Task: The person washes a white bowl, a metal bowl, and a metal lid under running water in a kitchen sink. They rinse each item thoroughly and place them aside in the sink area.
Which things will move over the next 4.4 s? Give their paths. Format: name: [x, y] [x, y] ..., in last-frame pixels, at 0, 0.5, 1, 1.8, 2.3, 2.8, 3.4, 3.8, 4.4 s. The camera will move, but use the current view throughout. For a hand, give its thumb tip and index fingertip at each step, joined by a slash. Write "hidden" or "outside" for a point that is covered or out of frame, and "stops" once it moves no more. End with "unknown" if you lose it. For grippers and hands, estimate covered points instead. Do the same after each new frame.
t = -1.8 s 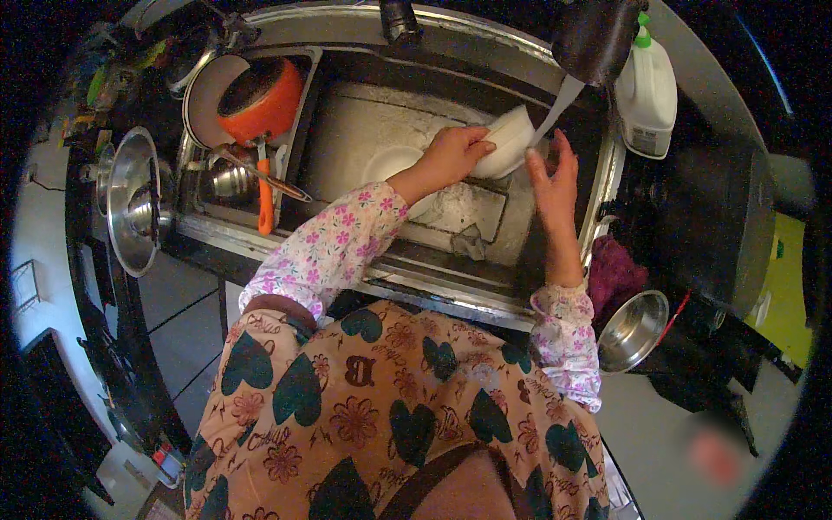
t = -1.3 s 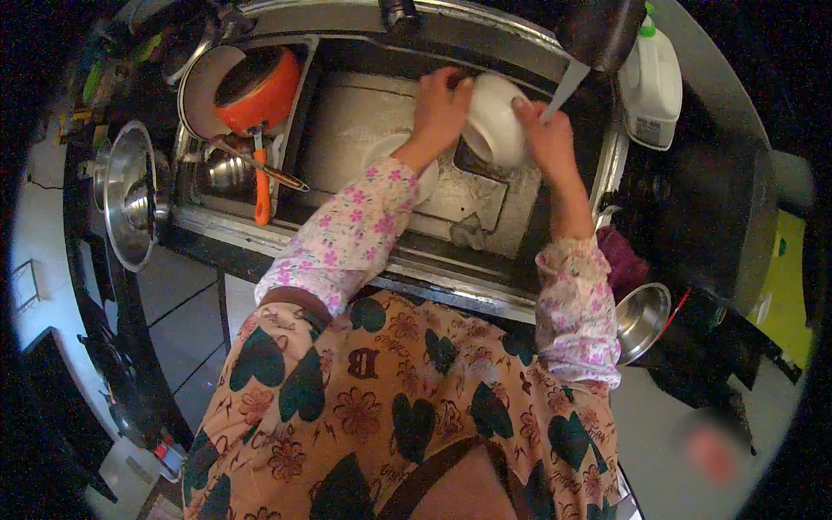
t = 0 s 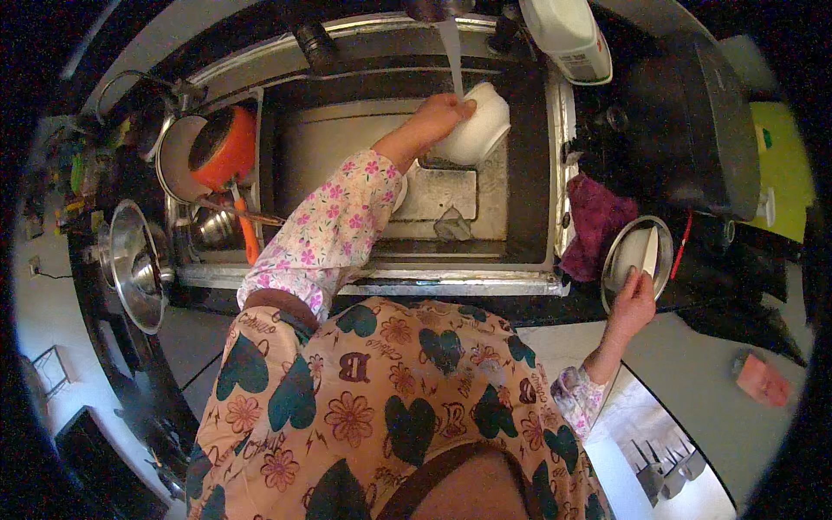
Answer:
white ceramic bowl: [473, 125] [461, 115] [446, 133] [456, 114] [439, 116] [451, 112] [451, 98] [540, 156] [650, 268]
white ceramic bowl: [398, 192] [398, 192] [398, 192] [398, 192] [398, 192] [398, 192] [371, 182] [405, 176] [481, 126]
left hand: [477, 106]/[471, 115] [439, 103]/[449, 105] [425, 141]/[437, 140] [449, 117]/[437, 110] [410, 109]/[401, 101] [423, 106]/[426, 105] [392, 215]/[391, 204] [396, 188]/[397, 173] [452, 100]/[458, 104]
right hand: [636, 270]/[640, 273] [587, 208]/[604, 189] [472, 92]/[458, 103] [444, 150]/[448, 141] [412, 168]/[412, 141] [445, 134]/[454, 132] [464, 75]/[457, 76] [565, 146]/[543, 140] [628, 272]/[629, 283]

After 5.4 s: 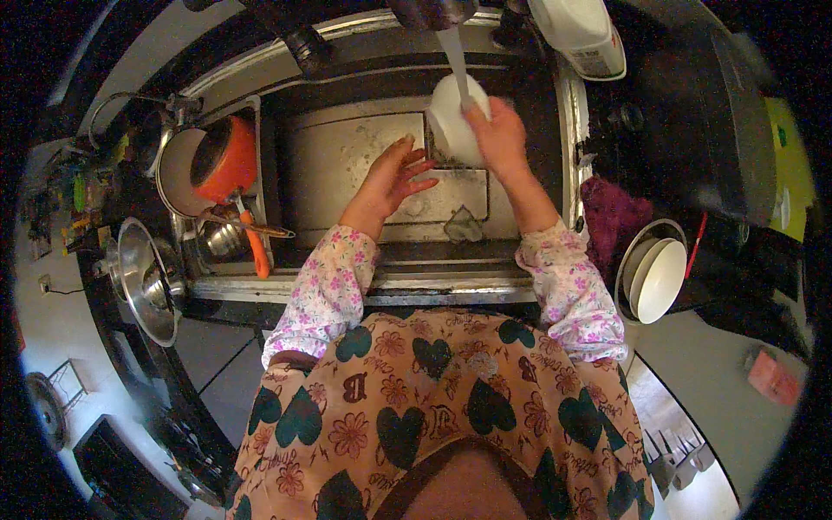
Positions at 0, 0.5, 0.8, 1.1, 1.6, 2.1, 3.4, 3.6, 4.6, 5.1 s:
white ceramic bowl: [459, 120] [456, 140] [457, 116] [470, 142] [464, 129] [437, 146] [491, 128] [484, 115] [307, 179] [135, 279]
left hand: [409, 139]/[414, 140] [419, 133]/[421, 122] [458, 148]/[459, 142] [443, 123]/[433, 125] [427, 121]/[404, 110] [395, 159]/[403, 129] [481, 111]/[485, 114] [479, 109]/[483, 115] [289, 176]/[300, 167] [136, 307]/[132, 292]
right hand: [463, 106]/[471, 114] [494, 149]/[507, 129] [477, 153]/[499, 124] [481, 186]/[505, 153] [464, 170]/[485, 144] [466, 139]/[466, 126] [673, 287]/[685, 280] [674, 291]/[682, 283] [628, 225]/[628, 213] [547, 210]/[551, 192]

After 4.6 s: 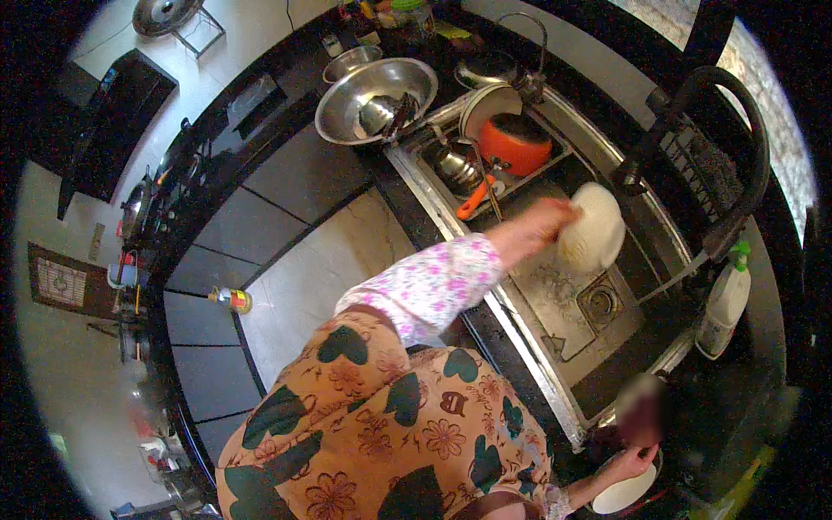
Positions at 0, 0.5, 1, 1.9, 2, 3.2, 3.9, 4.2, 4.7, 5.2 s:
white ceramic bowl: [635, 455] [635, 455] [635, 455] [635, 455] [635, 455] [635, 455] [635, 455] [635, 455] [635, 455] [661, 478]
white ceramic bowl: [624, 490] [624, 490] [624, 490] [671, 451] [678, 437] [615, 267] [375, 78] [347, 93] [364, 111] [378, 108]
white ceramic bowl: [591, 227] [391, 88] [385, 102] [368, 127] stops
left hand: [583, 213]/[585, 217] [366, 96]/[376, 88] [376, 128]/[378, 121] [375, 160]/[368, 149] [377, 166]/[369, 155] [495, 231]/[502, 217] [367, 97]/[349, 64] [354, 104]/[353, 76] [371, 116]/[367, 92] [398, 104]/[388, 81]
right hand: [650, 434]/[654, 430] [643, 374]/[650, 370] [607, 348]/[614, 344] [661, 441]/[658, 447] [666, 429]/[663, 434] [641, 271]/[636, 265] [578, 286]/[585, 270] [611, 382]/[619, 375] [618, 473]/[633, 481] [647, 473]/[647, 475]

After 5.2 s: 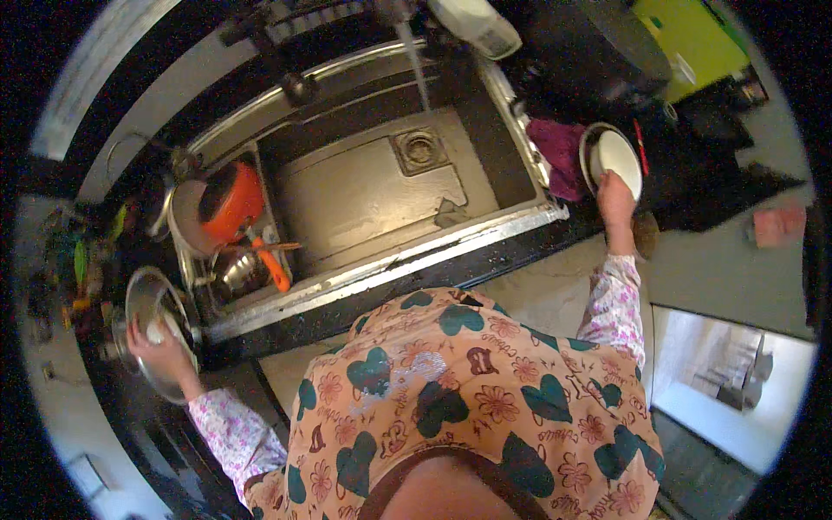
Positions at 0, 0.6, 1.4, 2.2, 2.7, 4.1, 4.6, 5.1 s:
white ceramic bowl: [616, 164] [419, 91] [324, 201] [151, 347] [172, 338] [145, 282] stops
white ceramic bowl: [156, 335] [162, 352] [162, 352] [162, 352] [162, 352] [162, 352] [162, 352] hidden
small deep steel bowl: [608, 161] [608, 161] [608, 161] [608, 161] [625, 161] [509, 121] [356, 82] [130, 240]
shallow steel bowl: [121, 346] [121, 346] [121, 346] [121, 346] [121, 346] [121, 346] [112, 266] [107, 276]
left hand: [155, 318]/[133, 319] [272, 323]/[259, 313] [299, 226]/[298, 220] [156, 357]/[128, 350] [174, 339]/[143, 335] [107, 328]/[100, 324] [114, 304]/[119, 307] [108, 302]/[106, 307]
right hand: [606, 175]/[608, 175] [430, 75]/[430, 78] [359, 211]/[350, 203] [509, 171]/[505, 162] [599, 186]/[617, 175] [508, 101]/[509, 103] [413, 26]/[427, 39] [137, 193]/[145, 199]

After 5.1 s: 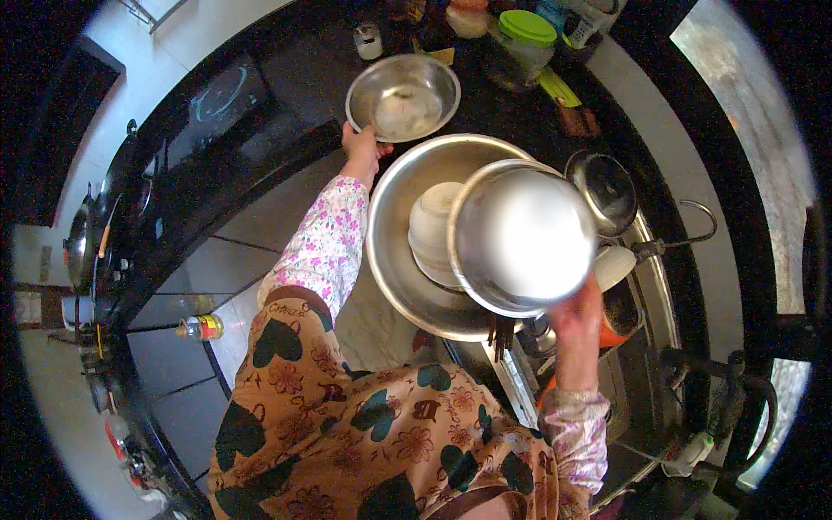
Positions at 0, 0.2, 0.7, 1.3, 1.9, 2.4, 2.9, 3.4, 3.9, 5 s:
small deep steel bowl: [523, 238] [485, 226] [475, 180] stops
shallow steel bowl: [403, 99] [412, 59] [601, 200] [647, 411] [646, 432] [639, 412] [641, 422] [641, 422] [644, 427] [644, 431]
small gray scrubbing cloth: [570, 429] [570, 429] [570, 429] [570, 429] [575, 426] [597, 420] [640, 399] [623, 397] [632, 402] [634, 401]
left hand: [375, 121]/[363, 112] [366, 94]/[353, 77] [549, 203]/[545, 153] [648, 393]/[662, 375] [646, 416]/[659, 405] [643, 394]/[657, 391] [647, 399]/[659, 390] [645, 403]/[657, 393] [645, 411]/[659, 400] [645, 417]/[659, 409]
right hand: [585, 258]/[569, 247] [552, 229]/[530, 221] [568, 285]/[555, 269] [606, 441]/[604, 438] [581, 441]/[582, 436] [604, 428]/[605, 423] [631, 409]/[634, 404] [624, 406]/[631, 401] [634, 404]/[638, 403] [635, 405]/[638, 404]

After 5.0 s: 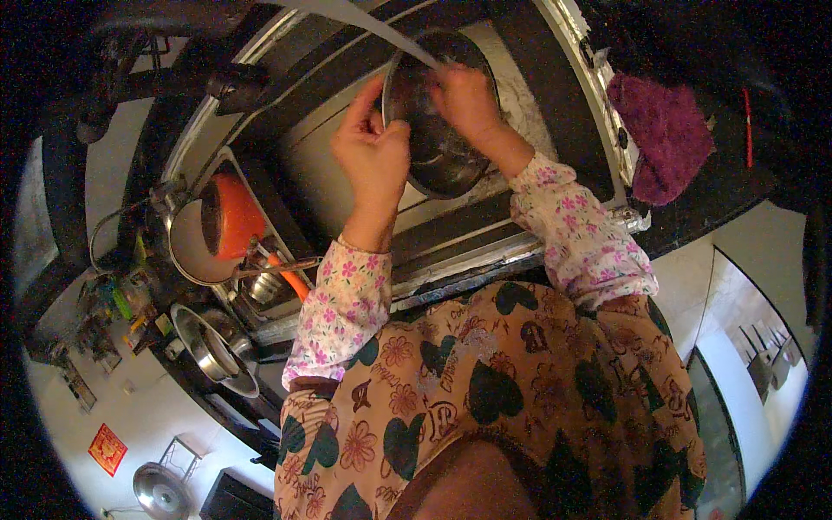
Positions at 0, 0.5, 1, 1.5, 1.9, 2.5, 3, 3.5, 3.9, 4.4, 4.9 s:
shallow steel bowl: [441, 113] [425, 101] [433, 100] [428, 95] [430, 96] [445, 76] [487, 80] [458, 87] [443, 87] [406, 91] [439, 106]
left hand: [397, 122]/[384, 81] [362, 105]/[348, 70] [448, 108]/[465, 79] [445, 107]/[460, 78] [447, 120]/[462, 83] [484, 159]/[482, 124] [470, 80]/[464, 78] [404, 52]/[434, 67] [386, 66]/[412, 97] [327, 90]/[354, 73] [351, 87]/[384, 77]
right hand: [438, 84]/[437, 77] [489, 100]/[494, 87] [501, 127]/[498, 105] [497, 124]/[494, 99] [496, 128]/[494, 101] [488, 106]/[498, 81] [506, 135]/[502, 128] [459, 111]/[451, 81] [419, 75]/[406, 39] [432, 105]/[432, 58] [422, 124]/[393, 93]

